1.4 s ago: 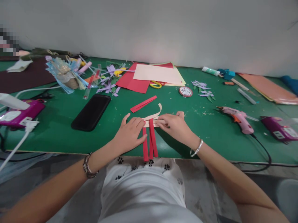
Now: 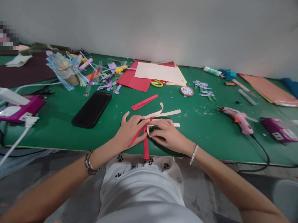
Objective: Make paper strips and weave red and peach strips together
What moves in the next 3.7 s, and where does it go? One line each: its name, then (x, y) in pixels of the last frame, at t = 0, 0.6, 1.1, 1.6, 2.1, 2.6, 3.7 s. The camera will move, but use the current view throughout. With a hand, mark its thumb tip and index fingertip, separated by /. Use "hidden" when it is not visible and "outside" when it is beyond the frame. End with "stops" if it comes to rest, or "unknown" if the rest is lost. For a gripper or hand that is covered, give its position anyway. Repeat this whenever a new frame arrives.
folded red paper strip: (141, 132) (144, 136) (144, 124) (147, 116) (153, 135) (158, 130) (164, 130)
peach paper strip: (149, 128) (154, 132) (153, 132) (145, 127) (143, 130) (150, 130) (160, 124)
right hand: (152, 137)/(151, 139) (155, 126)/(149, 124) (151, 121)/(150, 124) (155, 120)/(153, 121) (158, 121)/(150, 121) (151, 125)/(148, 120) (162, 115)/(161, 117)

